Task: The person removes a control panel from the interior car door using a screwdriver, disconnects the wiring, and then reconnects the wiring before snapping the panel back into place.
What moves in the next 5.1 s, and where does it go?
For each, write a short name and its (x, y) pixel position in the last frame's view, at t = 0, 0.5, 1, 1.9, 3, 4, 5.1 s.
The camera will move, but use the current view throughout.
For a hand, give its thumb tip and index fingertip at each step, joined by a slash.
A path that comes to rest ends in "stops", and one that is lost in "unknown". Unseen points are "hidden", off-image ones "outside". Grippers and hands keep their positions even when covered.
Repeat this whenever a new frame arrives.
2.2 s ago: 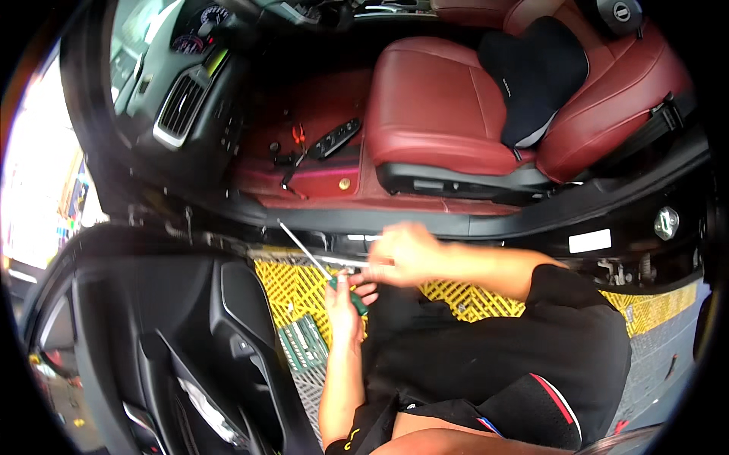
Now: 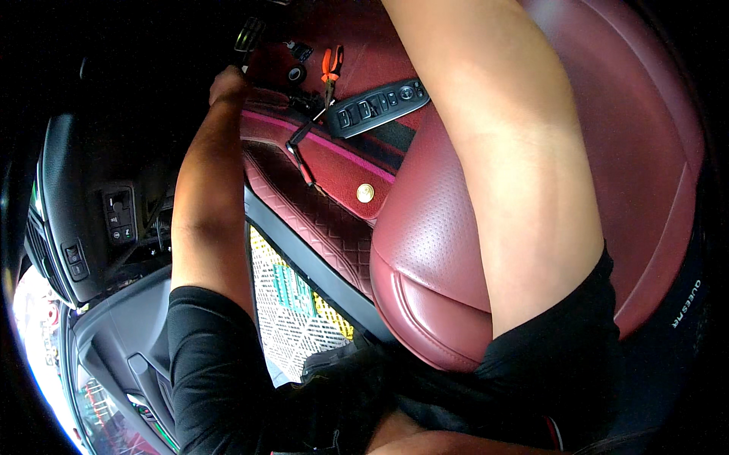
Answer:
green-handled screwdriver: hidden (268, 143) (346, 166) stops
black window switch control panel: (378, 107) (378, 107) (378, 107) (349, 76) (241, 444) (208, 449) (203, 442)
gray wiring connector: hidden hidden hidden hidden (189, 418) (170, 391) (210, 408)
left hand: (246, 78)/(236, 72) (280, 155)/(271, 141) (352, 253)/(340, 229) (376, 242)/(367, 225) outside/(234, 425) outside/(195, 431) outside/(196, 426)

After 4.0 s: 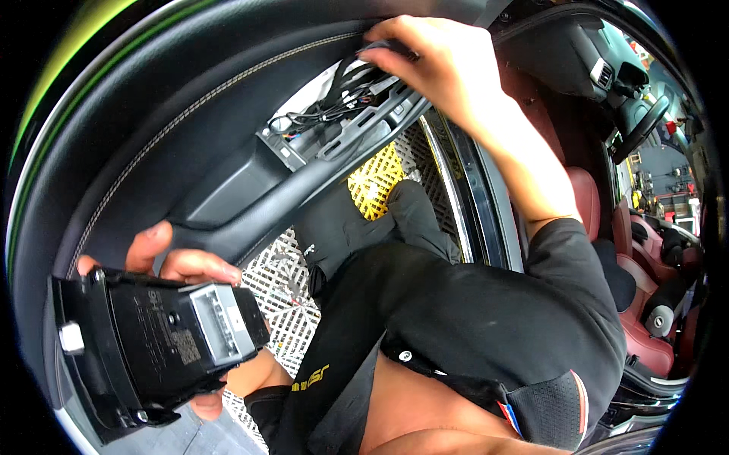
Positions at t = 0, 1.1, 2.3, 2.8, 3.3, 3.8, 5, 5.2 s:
black window switch control panel: (157, 341) (145, 296) (315, 266) (281, 248) (276, 216) (279, 217) (361, 190) (341, 131)
gray wiring connector: (385, 50) (282, 176) (317, 178) (277, 179) (259, 184) (268, 195) (317, 156) (321, 125)
white wiring connector: hidden (385, 98) (385, 98) (385, 98) (385, 98) (385, 98) (385, 98) (376, 78)
left hand: (223, 418)/(92, 236) (159, 392)/(116, 213) (335, 265)/(263, 208) (257, 188)/(268, 215) (276, 120)/(256, 180) (274, 126)/(261, 178) (349, 234)/(378, 97) (360, 163)/(320, 19)
right hand: (373, 56)/(379, 36) (310, 188)/(280, 163) (345, 178)/(326, 155) (321, 192)/(300, 162) (302, 184)/(292, 160) (308, 181)/(301, 162) (393, 194)/(319, 140) (411, 114)/(396, 85)

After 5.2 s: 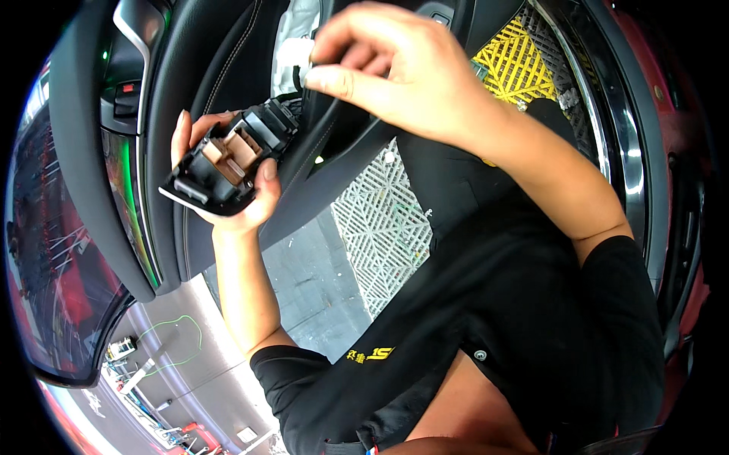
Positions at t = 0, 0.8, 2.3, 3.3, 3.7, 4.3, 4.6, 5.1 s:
black window switch control panel: (231, 157) (232, 87) (272, 75) (288, 71) (282, 74) (296, 59) (296, 57) (297, 66)
white wiring connector: (296, 53) (268, 53) (295, 19) hidden hidden hidden hidden hidden
left hand: (273, 158)/(179, 113) (261, 102)/(210, 42) (325, 96)/(218, 34) (296, 135)/(245, 105) (298, 141)/(247, 111) (304, 133)/(254, 99) (312, 123)/(253, 98) (297, 143)/(273, 138)
right hand: (313, 86)/(314, 48) (313, 50)/(306, 49) (327, 78)/outside (350, 50)/(313, 36) (330, 48)/(305, 43) (350, 33)/(330, 29) (352, 15)/(320, 9) (392, 33)/(355, 27)

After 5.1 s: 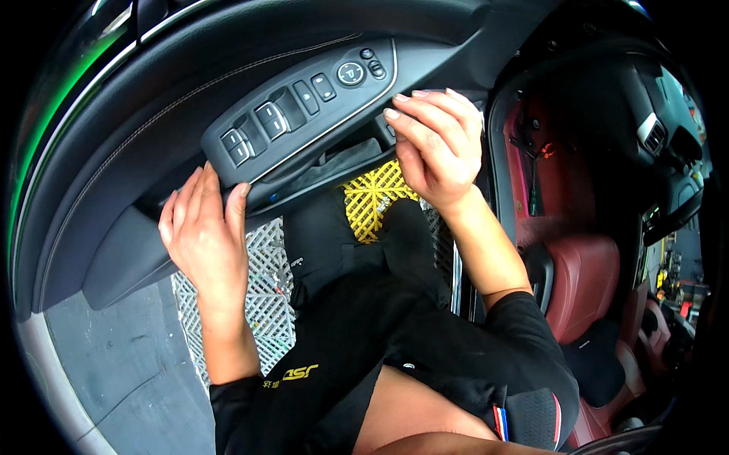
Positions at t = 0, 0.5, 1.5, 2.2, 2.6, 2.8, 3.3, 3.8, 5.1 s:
left hand: (237, 183)/(209, 163) (263, 196)/(215, 160) (259, 201)/(241, 173) (253, 213)/(221, 168) (153, 237)/(138, 227) (164, 248)/(155, 232) (155, 251)/(150, 236) (305, 164)/(289, 104) (324, 155)/(317, 114)
right hand: (402, 134)/(392, 116) (275, 157)/(253, 117) (186, 161)/(224, 175) (338, 33)/(391, 84) (345, 44)/(383, 85) (386, 54)/(390, 74) (327, 141)/(330, 99) (423, 199)/(434, 174) (437, 211)/(436, 202)

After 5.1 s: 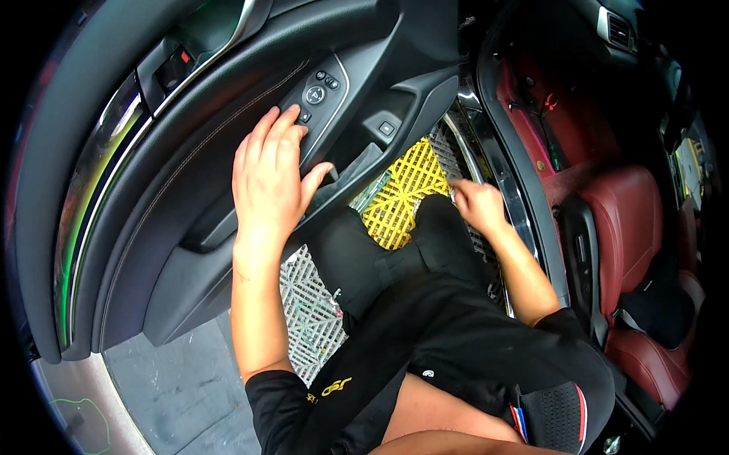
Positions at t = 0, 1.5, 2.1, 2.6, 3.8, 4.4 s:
left hand: (322, 165)/(300, 132) (329, 166)/(305, 128) (325, 249)/(324, 248) (220, 345)/(226, 329) (235, 268)/(236, 261) (238, 262)/(242, 255)
right hand: (459, 193)/(455, 185) (537, 180)/(545, 175) (538, 179)/(546, 173) (535, 182)/(543, 176) (529, 182)/(538, 181) (529, 182)/(537, 180)

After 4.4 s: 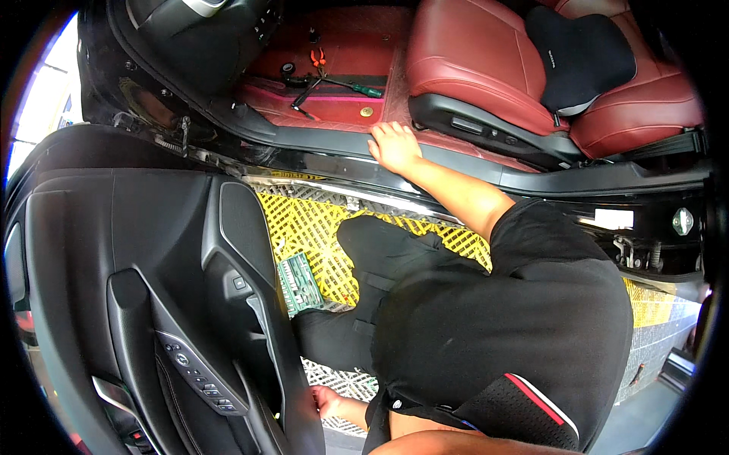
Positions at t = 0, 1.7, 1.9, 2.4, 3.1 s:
left hand: (303, 412)/(300, 407) (312, 303)/(300, 307) (316, 287)/(300, 286) (350, 263)/(333, 252) outside
right hand: (371, 144)/(376, 132) (373, 145)/(377, 132) (376, 139)/(378, 127) outside outside

